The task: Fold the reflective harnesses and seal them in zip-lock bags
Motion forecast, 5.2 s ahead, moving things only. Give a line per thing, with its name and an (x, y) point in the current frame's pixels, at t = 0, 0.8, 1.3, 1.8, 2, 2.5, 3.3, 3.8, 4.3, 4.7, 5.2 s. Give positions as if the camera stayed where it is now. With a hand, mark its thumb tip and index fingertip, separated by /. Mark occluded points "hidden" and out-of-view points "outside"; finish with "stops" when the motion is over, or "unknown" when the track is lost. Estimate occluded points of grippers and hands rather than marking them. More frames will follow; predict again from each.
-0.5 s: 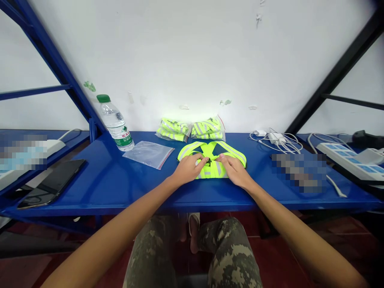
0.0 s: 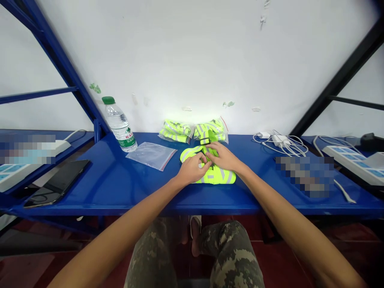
neon yellow reflective harness: (209, 162) (207, 159) (208, 154) (207, 158) (207, 159) (206, 159) (208, 163) (209, 162) (204, 160) (205, 159) (203, 155)
left hand: (210, 163)/(206, 164) (202, 163)/(201, 155) (205, 159)/(201, 163) (204, 153)/(202, 156) (201, 156)/(201, 152) (207, 161)/(204, 158) (200, 154)/(201, 149) (206, 151)/(203, 153) (201, 144)/(200, 142) (203, 147)/(203, 143) (198, 138)/(197, 143)
right hand: (207, 154)/(204, 152) (212, 186)/(209, 172) (214, 173)/(210, 169) (213, 157)/(215, 161) (212, 162)/(213, 167) (212, 175)/(208, 168) (208, 177)/(210, 165) (212, 160)/(209, 159) (204, 159)/(203, 150) (201, 164)/(203, 154) (198, 159)/(199, 148)

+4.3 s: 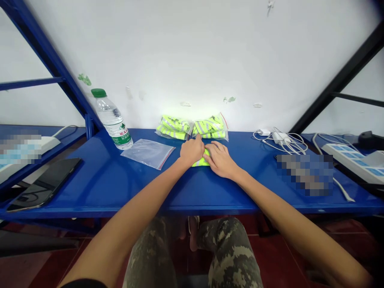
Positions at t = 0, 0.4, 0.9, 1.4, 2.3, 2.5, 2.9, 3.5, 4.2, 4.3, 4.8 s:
neon yellow reflective harness: (203, 158) (204, 157) (202, 153) (201, 151) (211, 146) (212, 146) (213, 144) (214, 146) (218, 146) stops
clear zip-lock bag: (148, 153) (148, 153) (148, 153) (148, 153) (170, 150) (172, 151) (176, 155) (175, 154) (178, 146) (178, 145) (178, 143)
left hand: (200, 142)/(199, 140) (202, 145)/(202, 141) (197, 135)/(196, 141) (197, 135)/(195, 142) (194, 154)/(194, 147) (195, 153)/(195, 149) (201, 154)/(195, 145) (195, 156)/(196, 146) (198, 146)/(196, 130) (198, 144)/(196, 129) (202, 145)/(204, 133)
right hand: (203, 157)/(202, 148) (200, 162)/(202, 152) (197, 157)/(198, 146) (193, 156)/(197, 154) (208, 148)/(211, 145) (208, 147)/(211, 144) (210, 147)/(211, 143) (210, 148)/(211, 143) (214, 146)/(213, 144) (214, 145)/(214, 144) (213, 148)/(214, 144)

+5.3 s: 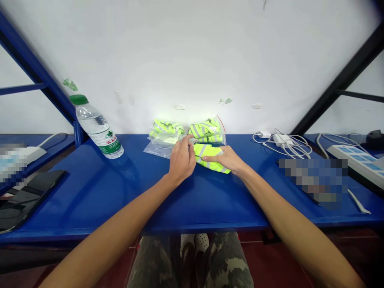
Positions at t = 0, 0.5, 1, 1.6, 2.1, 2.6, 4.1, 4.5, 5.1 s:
neon yellow reflective harness: (211, 157) (208, 158) (205, 151) (191, 148) (181, 145) (185, 147) (191, 155) (190, 157) (189, 158)
clear zip-lock bag: (167, 147) (174, 142) (187, 147) (190, 148) (184, 146) (188, 149) (193, 156) stops
left hand: (192, 146)/(194, 136) (203, 150)/(206, 141) (209, 157)/(211, 145) (202, 157)/(200, 142) (189, 155)/(191, 155) (198, 162)/(200, 160) (210, 156)/(212, 150) (209, 150)/(207, 141) (206, 149)/(203, 142)
right hand: (203, 159)/(204, 154) (200, 160)/(205, 160) (204, 153)/(208, 151) (205, 150)/(206, 149) (202, 156)/(210, 152) (209, 150)/(209, 153) (213, 144)/(217, 147) (210, 144)/(211, 146) (208, 147)/(209, 151)

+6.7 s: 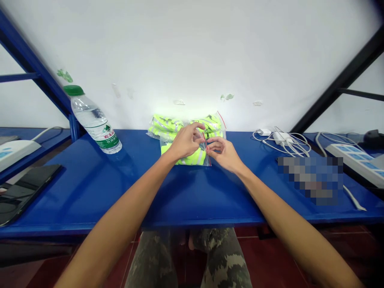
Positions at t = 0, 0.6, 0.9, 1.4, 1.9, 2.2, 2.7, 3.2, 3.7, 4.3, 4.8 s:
left hand: (203, 140)/(207, 131) (204, 148)/(208, 134) (201, 155)/(208, 138) (200, 154)/(208, 138) (203, 152)/(208, 135) (203, 149)/(206, 135) (201, 154)/(206, 138) (202, 156)/(207, 135) (203, 153)/(206, 136) (201, 145)/(200, 129) (204, 140)/(202, 127)
right hand: (204, 151)/(207, 143) (204, 154)/(206, 147) (203, 158)/(204, 146) (204, 161)/(204, 149) (204, 160)/(204, 150) (204, 157)/(205, 148) (202, 159)/(204, 147) (203, 159)/(206, 149) (204, 160)/(205, 150) (202, 157)/(204, 156) (203, 149)/(207, 160)

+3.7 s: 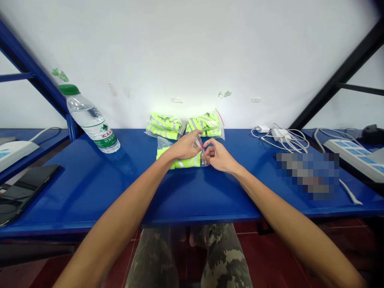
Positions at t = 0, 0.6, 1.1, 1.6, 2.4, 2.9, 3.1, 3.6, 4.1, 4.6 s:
neon yellow reflective harness: (179, 158) (178, 155) (180, 154) (184, 155) (198, 150) (198, 147) (199, 145) (193, 146) (191, 146) (184, 148)
clear zip-lock bag: (182, 154) (178, 152) (180, 151) (184, 152) (199, 150) (199, 147) (200, 145) (196, 146) (194, 146) (187, 149)
left hand: (201, 151)/(204, 134) (199, 143)/(198, 127) (202, 137)/(200, 125) (204, 132)/(202, 125) (200, 146)/(196, 145) (199, 140)/(197, 138) (197, 143)/(195, 142) (192, 159)/(191, 162) (198, 151)/(200, 151) (205, 144)/(198, 152)
right hand: (202, 158)/(204, 148) (201, 154)/(202, 154) (201, 147)/(205, 157) (203, 145)/(209, 154) (202, 146)/(202, 144) (201, 143)/(202, 140) (205, 145)/(205, 141) (204, 160)/(208, 166) (209, 145)/(211, 140) (198, 152)/(202, 146)

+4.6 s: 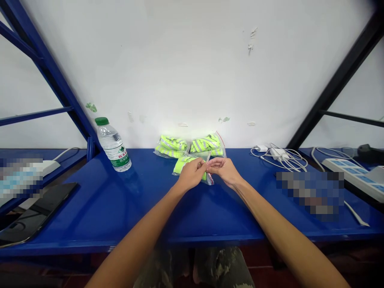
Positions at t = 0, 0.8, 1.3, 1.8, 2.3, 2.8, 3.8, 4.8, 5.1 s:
neon yellow reflective harness: (191, 167) (189, 165) (192, 164) (192, 164) (196, 165) (197, 168) (248, 172) stops
clear zip-lock bag: (193, 168) (191, 166) (194, 165) (194, 165) (197, 167) (194, 168) (166, 165) (161, 168) (161, 168)
neon yellow reflective harness: (206, 145) (206, 145) (206, 145) (206, 145) (206, 145) (206, 145) hidden (207, 153) (205, 153)
clear zip-lock bag: (208, 145) (208, 145) (208, 145) (208, 145) (208, 145) (208, 145) hidden (207, 153) (203, 151)
left hand: (209, 164)/(204, 171) (206, 165)/(204, 172) (214, 178)/(205, 176) (209, 170)/(205, 176) (204, 163)/(198, 173) (200, 161)/(199, 165) (168, 160)/(161, 151) (201, 157)/(197, 166) (210, 162)/(208, 169)
right hand: (204, 171)/(207, 166) (205, 174)/(206, 164) (208, 169)/(211, 163) (207, 170)/(210, 163) (213, 168)/(215, 162) (205, 169)/(209, 175) unknown

